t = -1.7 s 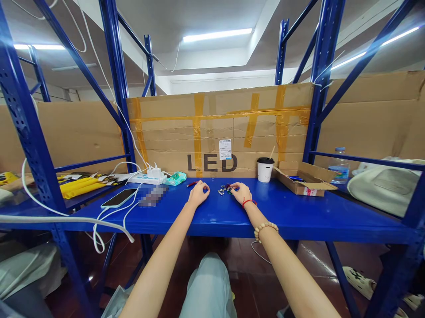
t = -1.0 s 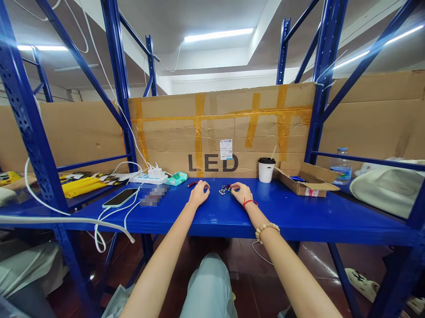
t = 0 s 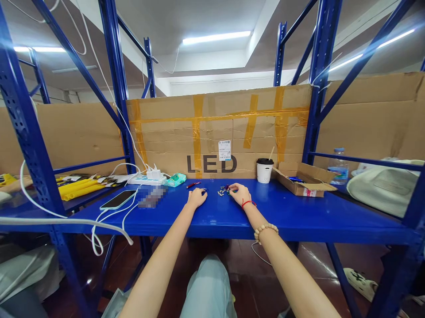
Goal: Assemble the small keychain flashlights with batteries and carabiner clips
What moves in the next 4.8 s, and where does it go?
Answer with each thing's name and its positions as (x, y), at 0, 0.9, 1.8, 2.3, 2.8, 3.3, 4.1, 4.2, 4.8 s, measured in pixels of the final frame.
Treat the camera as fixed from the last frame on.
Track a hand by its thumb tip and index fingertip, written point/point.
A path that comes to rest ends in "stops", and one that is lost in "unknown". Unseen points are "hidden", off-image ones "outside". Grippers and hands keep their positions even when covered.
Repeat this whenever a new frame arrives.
purple keychain flashlight: (204, 192) (214, 189) hidden hidden (217, 188) (220, 187) (219, 190) stops
left hand: (206, 192)/(207, 192) (212, 189)/(216, 182) (216, 189)/(216, 193) (214, 187)/(214, 191) (216, 190)/(217, 190) (216, 190)/(218, 189) (221, 198)/(218, 198) stops
right hand: (231, 192)/(229, 189) (221, 192)/(221, 189) (218, 194)/(217, 192) (220, 188)/(218, 191) (226, 183)/(223, 186) (227, 182)/(223, 182) (220, 193)/(219, 196) (220, 193)/(220, 199) (221, 190)/(217, 192)

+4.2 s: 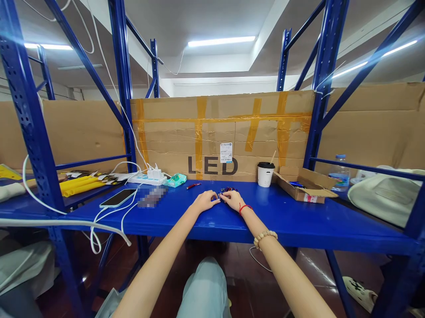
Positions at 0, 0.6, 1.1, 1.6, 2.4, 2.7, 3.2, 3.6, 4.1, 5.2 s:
left hand: (220, 200)/(218, 200) (221, 200)/(218, 198) (218, 195)/(219, 195) (218, 194)/(216, 194) (214, 190)/(214, 195) (214, 190)/(213, 196) (217, 192)/(215, 198) (216, 192)/(215, 199) (216, 191)/(214, 200) (213, 189)/(212, 194)
right hand: (220, 195)/(220, 201) (221, 192)/(217, 194) (220, 192)/(217, 192) (223, 191)/(218, 188) (217, 193)/(215, 190) (216, 196)/(213, 192) (216, 200)/(214, 203) (216, 199)/(218, 206) (217, 197)/(220, 206) (212, 202)/(213, 195)

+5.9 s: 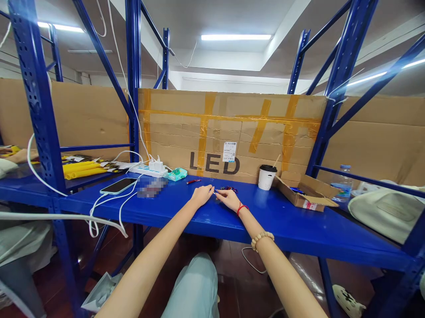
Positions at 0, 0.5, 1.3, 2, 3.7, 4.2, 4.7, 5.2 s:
left hand: (214, 188)/(212, 192) (215, 190)/(214, 194) (216, 191)/(214, 196) (215, 189)/(214, 193) (215, 187)/(214, 188) (216, 187)/(213, 188) (218, 189)/(216, 190) (220, 193)/(218, 193)
right hand: (215, 194)/(212, 194) (215, 197)/(218, 204) (217, 195)/(221, 203) (219, 188)/(217, 194) (233, 187)/(231, 187) (234, 188)/(235, 188) (232, 186)/(232, 188) (219, 188)/(217, 189)

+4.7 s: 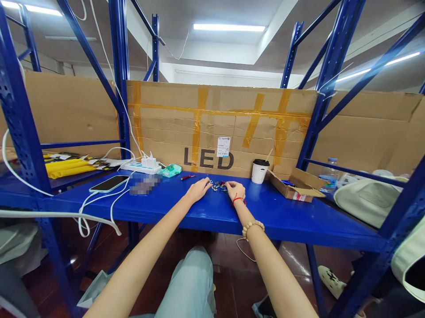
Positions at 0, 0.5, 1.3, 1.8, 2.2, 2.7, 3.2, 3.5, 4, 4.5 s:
right hand: (226, 180)/(226, 182) (213, 183)/(211, 184) (215, 182)/(215, 182) (230, 182)/(229, 182) (225, 185)/(224, 183) (220, 187)/(219, 184) stops

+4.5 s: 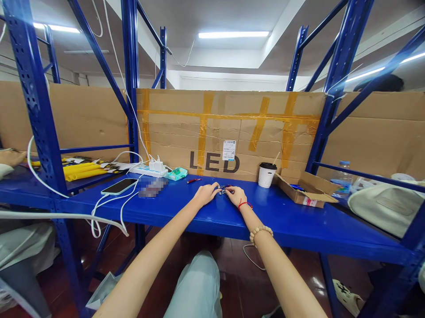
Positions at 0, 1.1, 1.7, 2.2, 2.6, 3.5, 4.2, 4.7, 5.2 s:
red keychain flashlight: (193, 181) (193, 181) (193, 181) (193, 181) (193, 181) (193, 181) (193, 181) (196, 177) (217, 174)
left hand: (220, 189)/(219, 187) (216, 186)/(217, 184) (215, 187)/(217, 185) (216, 186)/(217, 185) (216, 186)/(217, 185) (216, 186)/(218, 185) (202, 183)/(203, 182) (194, 180)/(193, 179) (213, 178)/(213, 179)
right hand: (226, 191)/(223, 189) (230, 188)/(227, 190) (232, 179)/(228, 184) (224, 184)/(222, 191) (230, 185)/(229, 190) (229, 185)/(228, 180) (245, 183)/(245, 182) (235, 185)/(238, 189) (235, 176)/(238, 183)

